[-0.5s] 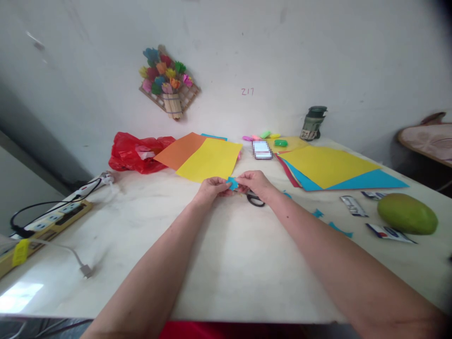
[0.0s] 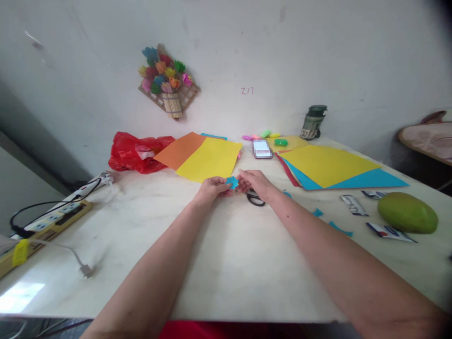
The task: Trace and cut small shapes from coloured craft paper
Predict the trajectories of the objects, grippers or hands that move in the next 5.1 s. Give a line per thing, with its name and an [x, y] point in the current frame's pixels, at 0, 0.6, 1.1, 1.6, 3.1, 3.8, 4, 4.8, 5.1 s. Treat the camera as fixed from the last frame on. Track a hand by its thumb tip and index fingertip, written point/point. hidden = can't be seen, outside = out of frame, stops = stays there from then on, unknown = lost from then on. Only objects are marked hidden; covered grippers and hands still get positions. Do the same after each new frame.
right hand: [238, 171]/[237, 180] [232, 180]/[236, 181] [231, 180]/[235, 181] [230, 183]/[234, 182] [234, 174]/[234, 181] [233, 176]/[235, 182] [235, 174]/[234, 181] [236, 172]/[237, 182] [232, 177]/[236, 183]

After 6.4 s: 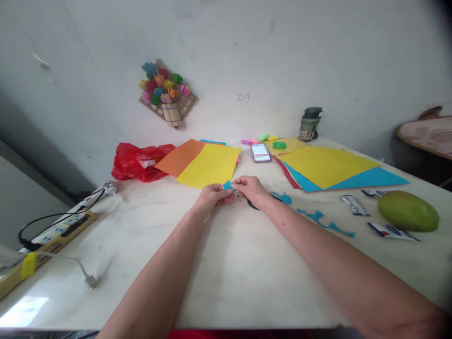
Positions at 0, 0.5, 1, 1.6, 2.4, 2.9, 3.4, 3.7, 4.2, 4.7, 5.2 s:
left hand: [233, 191]/[230, 192] [225, 187]/[229, 190] [224, 186]/[231, 187] [227, 187]/[234, 188] [229, 186]/[228, 192] [230, 188]/[227, 192] [232, 190]/[228, 193] [232, 189]/[227, 193] [223, 180]/[228, 190] [229, 189]/[230, 192] [231, 189]/[229, 193]

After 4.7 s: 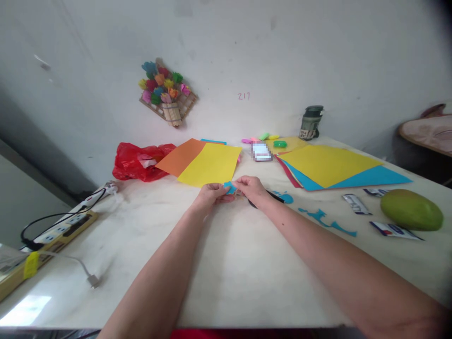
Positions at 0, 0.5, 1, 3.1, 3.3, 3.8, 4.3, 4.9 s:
small blue paper flower cutout: [230, 187] [231, 187] [229, 187] [230, 186] [230, 185] [232, 185] [232, 184] [252, 171]

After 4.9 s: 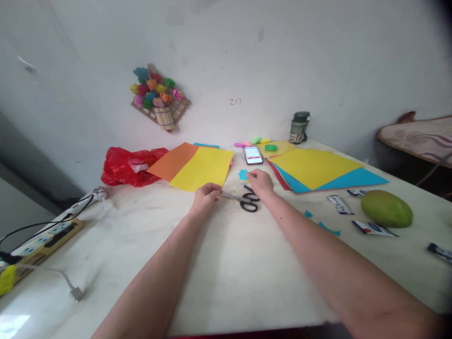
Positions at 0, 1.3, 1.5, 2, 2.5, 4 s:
small blue paper flower cutout: [243, 175] [251, 182] stops
black-handled scissors: [241, 200] [241, 200] [243, 198] [248, 195] [254, 172] [257, 171]
black pen: [251, 190] [251, 190] [255, 190] [255, 182] [265, 173] [269, 172]
left hand: [220, 192]/[222, 189] [230, 204]/[218, 189] [231, 204]/[218, 189] [230, 204]/[219, 188] [236, 198]/[225, 184] [238, 197]/[238, 196]
right hand: [247, 174]/[247, 179] [258, 197]/[255, 194] [258, 194]/[257, 192] [256, 190]/[253, 188] [262, 174]/[256, 170] [264, 171]/[260, 167]

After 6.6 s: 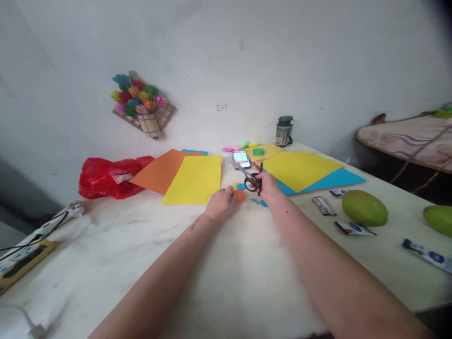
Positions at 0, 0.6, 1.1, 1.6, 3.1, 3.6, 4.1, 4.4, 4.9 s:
black pen: [261, 178] [261, 178] [261, 178] [261, 179] [263, 176] [258, 176] [254, 176] [248, 179] [250, 176]
orange paper circle: [239, 196] [231, 200] [237, 202] [242, 199] [223, 202] [210, 200] [221, 196] [231, 193] [232, 195]
left hand: [236, 194]/[235, 195] [228, 197]/[227, 192] [232, 200]/[234, 191] [236, 197]/[236, 202] [218, 200]/[218, 194] [207, 198]/[208, 196] [218, 195]/[216, 200] [227, 193]/[227, 195] [231, 196]/[226, 195]

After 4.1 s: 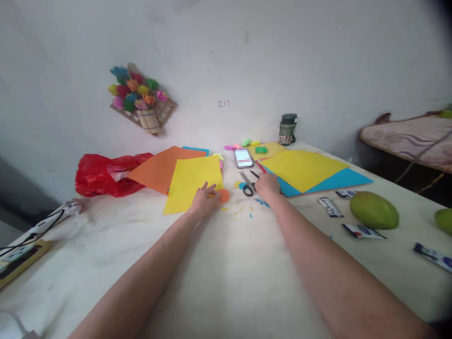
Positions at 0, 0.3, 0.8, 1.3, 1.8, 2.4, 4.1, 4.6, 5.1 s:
orange paper circle: [223, 196] [234, 193] stops
red paper sheet: [262, 169] [262, 169] [262, 169] [262, 169] [270, 176] [273, 175] hidden [271, 177] [273, 178]
left hand: [220, 195]/[218, 200] [229, 193]/[230, 195] [233, 196]/[229, 195] [252, 186]/[251, 182] [274, 186]/[268, 182] [275, 183]/[268, 176] unknown
right hand: [258, 181]/[256, 180] [256, 181]/[256, 181] [261, 177]/[262, 178] [279, 180]/[283, 172] [276, 186]/[277, 180] [284, 175]/[275, 165] [282, 179]/[276, 171] [281, 177]/[274, 172] [285, 176]/[276, 174]

